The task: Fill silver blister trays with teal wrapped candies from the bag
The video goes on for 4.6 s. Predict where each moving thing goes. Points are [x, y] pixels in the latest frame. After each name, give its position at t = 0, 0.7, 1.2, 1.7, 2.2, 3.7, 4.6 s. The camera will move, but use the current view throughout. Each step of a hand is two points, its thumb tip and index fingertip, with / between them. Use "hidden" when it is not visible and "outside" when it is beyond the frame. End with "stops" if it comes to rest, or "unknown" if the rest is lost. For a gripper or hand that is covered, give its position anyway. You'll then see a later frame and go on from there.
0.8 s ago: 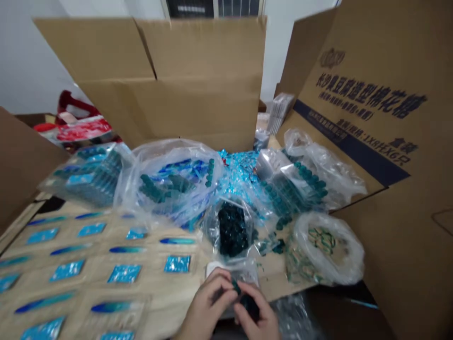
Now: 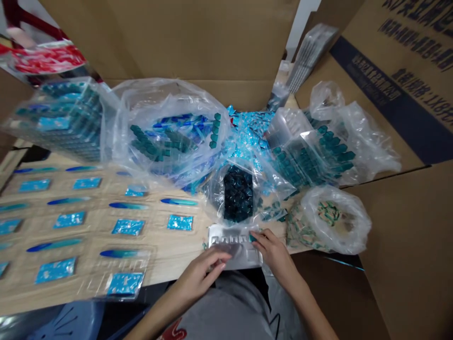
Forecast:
few teal candies: [253, 238] [244, 246] [236, 261] [249, 246] [245, 239] [237, 259] [225, 265]
left hand: [224, 264]/[232, 263] [234, 250]/[241, 245] [236, 252]/[229, 263] [218, 259]/[226, 258] [190, 280]/[200, 270] [232, 262]/[240, 257] [219, 260]/[224, 266]
right hand: [255, 242]/[249, 235] [244, 251]/[241, 238] [234, 265]/[230, 257] [250, 252]/[242, 239] [249, 242]/[243, 232] [239, 265]/[237, 257] [229, 269]/[220, 265]

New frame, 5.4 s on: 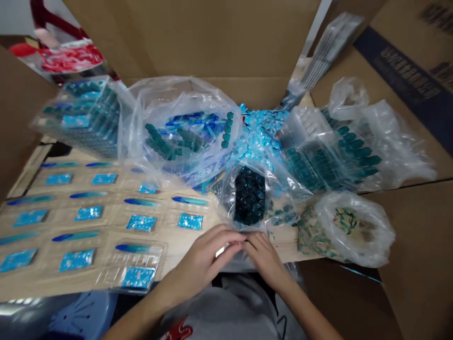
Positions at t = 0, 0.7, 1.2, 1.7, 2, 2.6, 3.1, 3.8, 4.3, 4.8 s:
few teal candies: [245, 239] [257, 244] stops
teal candy pieces: hidden [253, 195] [256, 212] [253, 218] [259, 226] [256, 244] [254, 237] [243, 265] [232, 251] [235, 245]
left hand: [239, 242]/[247, 239] [251, 200]/[256, 199] [251, 217]/[252, 207] [251, 222]/[257, 217] [248, 228]/[261, 220] [244, 240]/[252, 255] [246, 242]/[253, 243] [242, 263]/[234, 272] [230, 253]/[233, 259] [230, 243]/[235, 239]
right hand: [244, 251]/[236, 249] [295, 249]/[290, 242] [259, 219]/[257, 204] [265, 220]/[255, 220] [268, 228]/[255, 226] [268, 242]/[256, 241] [262, 244]/[248, 232] [269, 216]/[257, 208] [243, 253]/[234, 239] [244, 257]/[237, 237]

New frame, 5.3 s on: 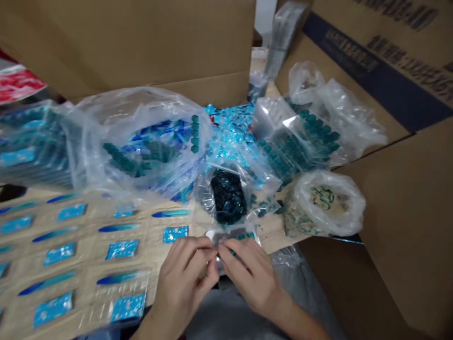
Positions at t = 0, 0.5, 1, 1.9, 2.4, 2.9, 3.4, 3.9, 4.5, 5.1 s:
teal candy pieces: [217, 255] [312, 255] [291, 257] [253, 258] [217, 244] [221, 243] [223, 243] [223, 243] hidden hidden
teal candy: hidden hidden hidden hidden hidden hidden hidden [226, 204] [232, 235] [213, 246]
left hand: [208, 254]/[218, 260] [269, 223]/[277, 224] [274, 257]/[284, 253] [246, 263]/[250, 262] [163, 246]/[171, 249] [180, 208]/[184, 201] [238, 214]/[239, 205] [226, 206]/[229, 196] [221, 241]/[232, 224] [208, 273]/[210, 271]
right hand: [227, 264]/[215, 251] [304, 257]/[307, 243] [289, 262]/[290, 250] [255, 259]/[255, 252] [223, 248]/[218, 244] [225, 254]/[222, 244] [247, 249]/[239, 244] [253, 227]/[249, 218] [232, 241]/[226, 231] [212, 255]/[211, 253]

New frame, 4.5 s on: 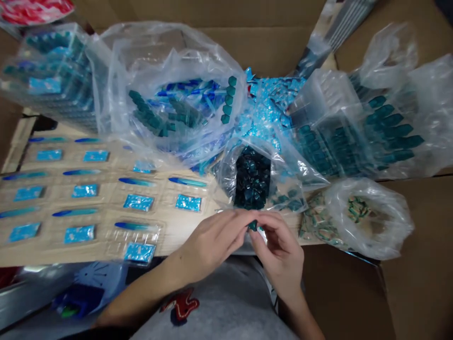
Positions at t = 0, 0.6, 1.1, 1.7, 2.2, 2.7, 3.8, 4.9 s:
clear silvery blister tray: [244, 236] [244, 236] [244, 236] [245, 236] [368, 250] [327, 160] [319, 152] [319, 152]
few teal candies: hidden hidden hidden [257, 229] [413, 254] [345, 161] [327, 153] [327, 153]
teal candy pieces: hidden hidden hidden [233, 228] [345, 224] [324, 145] [312, 136] [312, 136]
teal candy: [253, 226] [225, 227] [224, 227] [222, 227] [317, 210] [313, 136] [305, 128] [305, 128]
left hand: [243, 230]/[260, 217] [216, 250]/[218, 248] [229, 247]/[227, 248] [239, 259]/[242, 264] unknown
right hand: [253, 232]/[251, 222] [223, 235]/[222, 233] [223, 233]/[214, 227] [271, 259]/[269, 243] outside [337, 173]/[321, 171] [263, 212]/[251, 202] [277, 174]/[268, 170]

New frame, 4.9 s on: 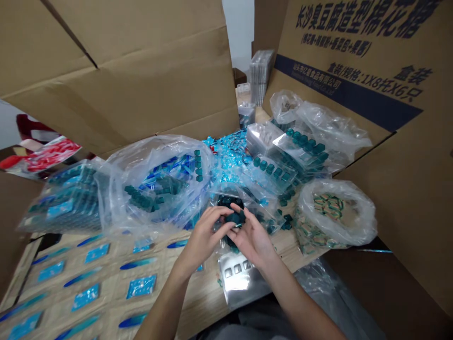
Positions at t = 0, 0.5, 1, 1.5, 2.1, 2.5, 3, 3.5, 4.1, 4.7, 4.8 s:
handful of teal candies: [236, 217] [236, 226] [238, 250] [247, 253] [278, 275] [266, 258] [253, 271] [245, 258] [247, 276] [254, 262] [252, 261]
left hand: [231, 221]/[234, 215] [230, 230]/[229, 221] [234, 260]/[229, 249] [234, 262]/[240, 257] [216, 294]/[232, 291] [213, 285]/[222, 291] [239, 280]/[245, 264] [238, 277]/[239, 259] [229, 280]/[234, 273] [222, 278]/[230, 277] [225, 279]/[233, 277]
right hand: [242, 205]/[235, 205] [235, 220]/[232, 217] [234, 258]/[228, 238] [236, 260]/[236, 240] [277, 272]/[267, 266] [266, 260]/[256, 256] [263, 248]/[244, 254] [255, 240]/[239, 236] [238, 282]/[236, 269] [250, 264]/[244, 263] [250, 264]/[245, 263]

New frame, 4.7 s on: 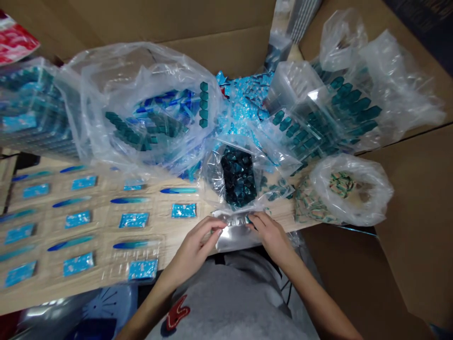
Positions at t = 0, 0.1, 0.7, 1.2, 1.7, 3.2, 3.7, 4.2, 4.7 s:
handful of teal candies: [251, 221] [248, 219] [246, 234] [247, 235] [243, 243] [274, 234] [262, 231] [246, 238] [239, 241]
left hand: [219, 230]/[227, 230] [222, 231]/[229, 230] [239, 237]/[247, 226] [236, 237]/[242, 231] [229, 240]/[236, 230] [240, 228]/[243, 226] [238, 229]/[242, 226] [231, 239]/[236, 239] [232, 241]/[222, 242]
right hand: [247, 222]/[240, 220] [246, 222]/[241, 220] [249, 238]/[240, 215] [245, 237]/[237, 224] [240, 241]/[239, 248] [272, 223]/[264, 224] [264, 228]/[260, 215] [237, 240]/[240, 232] [237, 242]/[231, 237]

